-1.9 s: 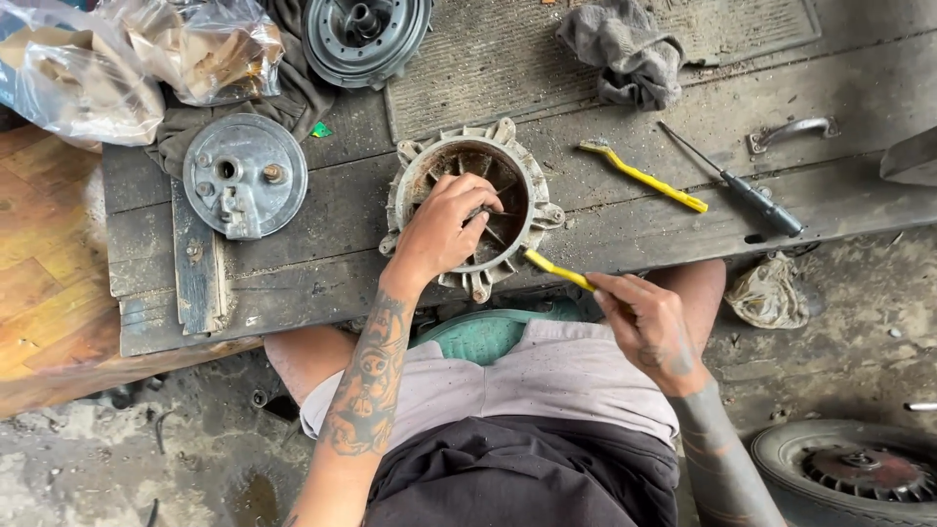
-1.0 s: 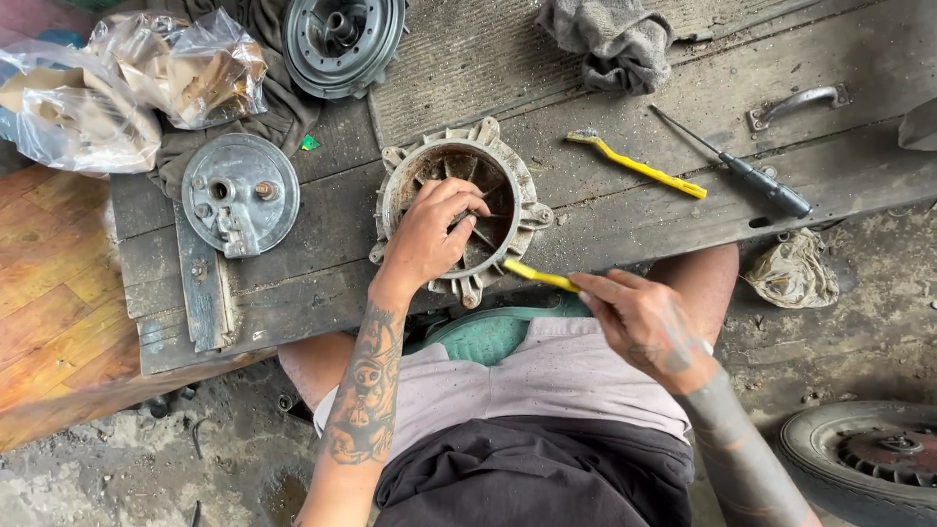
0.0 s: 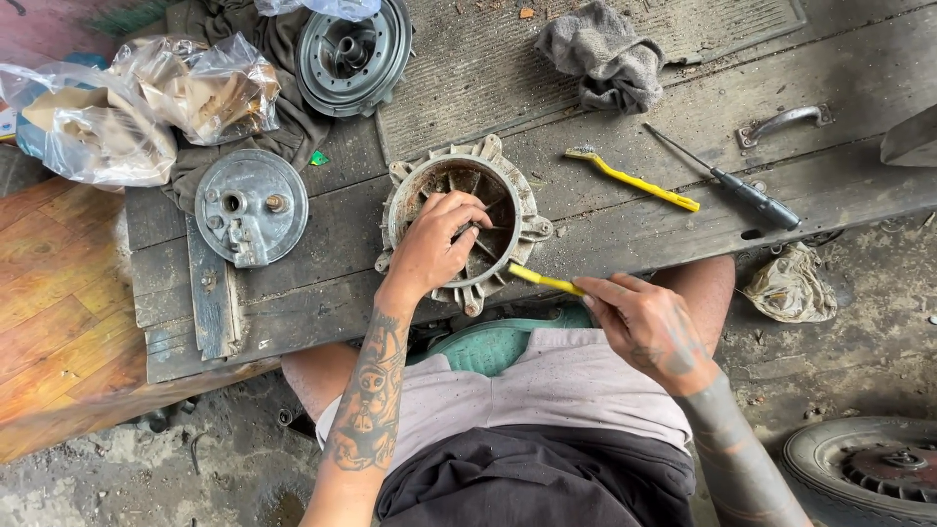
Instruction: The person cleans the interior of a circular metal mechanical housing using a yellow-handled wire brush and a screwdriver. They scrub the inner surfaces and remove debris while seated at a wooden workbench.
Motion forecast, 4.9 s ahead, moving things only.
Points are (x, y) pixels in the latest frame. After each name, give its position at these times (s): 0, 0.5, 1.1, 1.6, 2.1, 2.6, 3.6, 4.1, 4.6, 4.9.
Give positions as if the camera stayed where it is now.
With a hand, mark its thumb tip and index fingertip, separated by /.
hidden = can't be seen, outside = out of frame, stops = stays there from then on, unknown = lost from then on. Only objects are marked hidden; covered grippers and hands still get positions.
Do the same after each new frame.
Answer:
yellow-handled wire brush: (556, 284) (556, 288) (563, 270) (559, 260) (572, 248) (571, 249) (534, 235) (529, 233) (523, 244) (517, 249)
left hand: (473, 230)/(486, 231) (473, 231)/(486, 229) (474, 222)/(487, 218) (477, 224)/(487, 209) (478, 216)/(490, 210) (480, 217)/(490, 208) (472, 223)/(488, 216) stops
right hand: (585, 300)/(574, 285) (589, 309)/(572, 294) (592, 294)/(585, 278) (593, 281)/(582, 259) (604, 267)/(595, 246) (605, 265)/(599, 241) (533, 272)/(537, 230) (529, 267)/(533, 226) (533, 282)/(526, 228) (534, 286)/(527, 229)

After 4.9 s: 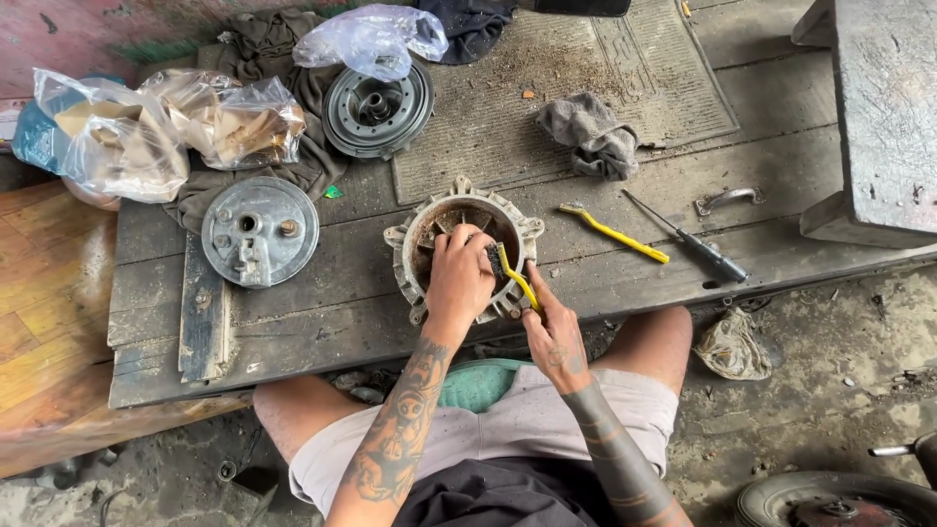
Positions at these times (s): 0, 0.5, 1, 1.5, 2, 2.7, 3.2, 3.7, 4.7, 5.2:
yellow-handled wire brush: (520, 281) (544, 279) (574, 299) (610, 270) (590, 284) stops
dark-handled screwdriver: (688, 239) (688, 239) (688, 239) (688, 239) (702, 234) (585, 324) stops
right hand: (532, 317)/(526, 266) (536, 310)/(537, 292) (591, 318)/(596, 314) (626, 292)/(623, 277) (701, 251)/(715, 239) (597, 347)/(586, 319) (598, 345)/(587, 317) (607, 335)/(593, 310) (606, 340)/(594, 316) (602, 345)/(591, 321)

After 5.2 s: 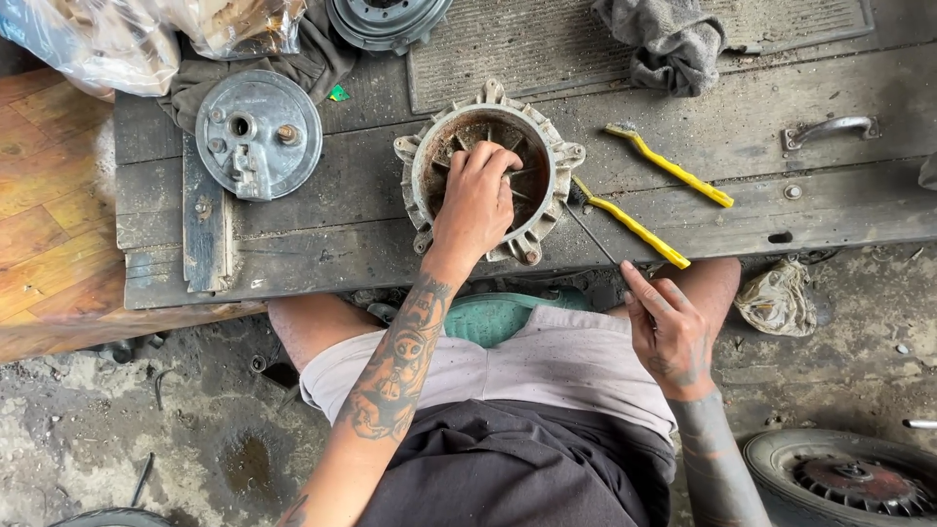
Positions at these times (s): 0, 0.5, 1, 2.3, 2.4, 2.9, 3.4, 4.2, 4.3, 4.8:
yellow-handled wire brush: (630, 222) (630, 222) (630, 222) (630, 222) (630, 222) (622, 215) (590, 250) (602, 252) (586, 266) (598, 263)
dark-handled screwdriver: (621, 268) (575, 267) (557, 264) (608, 262) (647, 259) (716, 194) stops
right hand: (632, 294)/(624, 266) (570, 309)/(575, 259) (540, 298)/(560, 255) (620, 299)/(608, 251) (652, 288)/(641, 243) (634, 236)/(637, 219) (609, 284)/(610, 263) (631, 281)/(625, 269) (618, 293)/(609, 281) (632, 286)/(624, 279)

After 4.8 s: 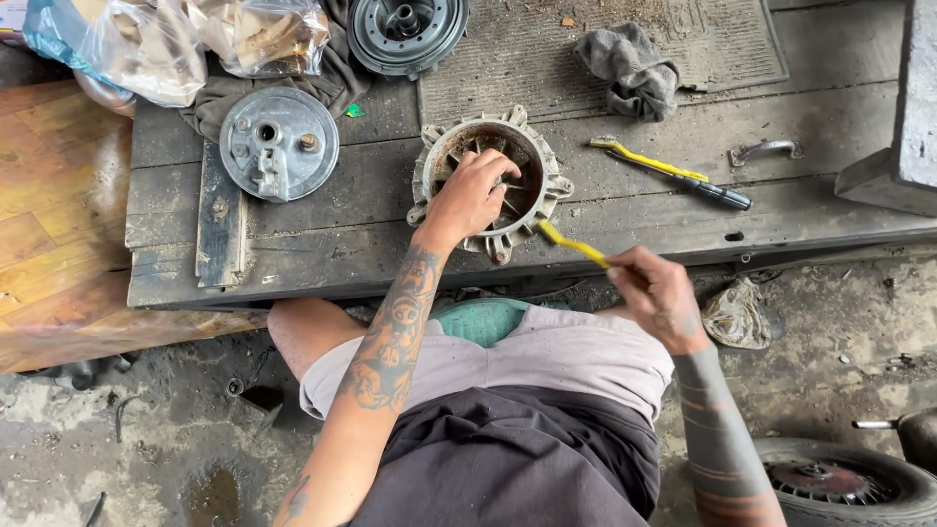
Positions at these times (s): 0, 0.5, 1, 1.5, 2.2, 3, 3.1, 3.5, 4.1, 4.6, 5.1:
yellow-handled wire brush: (587, 250) (574, 250) (572, 246) (577, 246) (585, 245) (579, 249) (585, 249) (580, 254) (579, 259) (553, 267) (574, 260)
right hand: (615, 274)/(608, 268) (599, 278)/(592, 271) (603, 276)/(588, 272) (602, 272)/(591, 259) (617, 277)/(603, 260) (605, 274)/(589, 258) (615, 272)/(599, 256) (605, 273)/(596, 259) (592, 280)/(584, 265) (572, 294)/(564, 277) (595, 280)/(588, 265)

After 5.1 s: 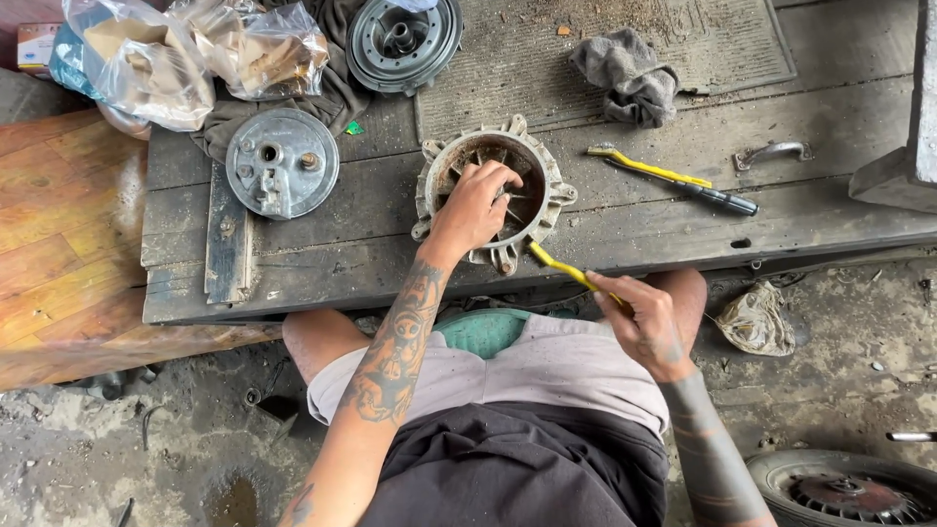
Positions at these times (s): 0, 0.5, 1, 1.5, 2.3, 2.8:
yellow-handled wire brush: (574, 272) (557, 276) (560, 281) (565, 267) (592, 256) (576, 269)
right hand: (595, 292)/(587, 277) (574, 301)/(566, 282) (580, 302)/(570, 285) (593, 299)/(580, 277) (615, 284)/(603, 267) (597, 295)/(586, 281)

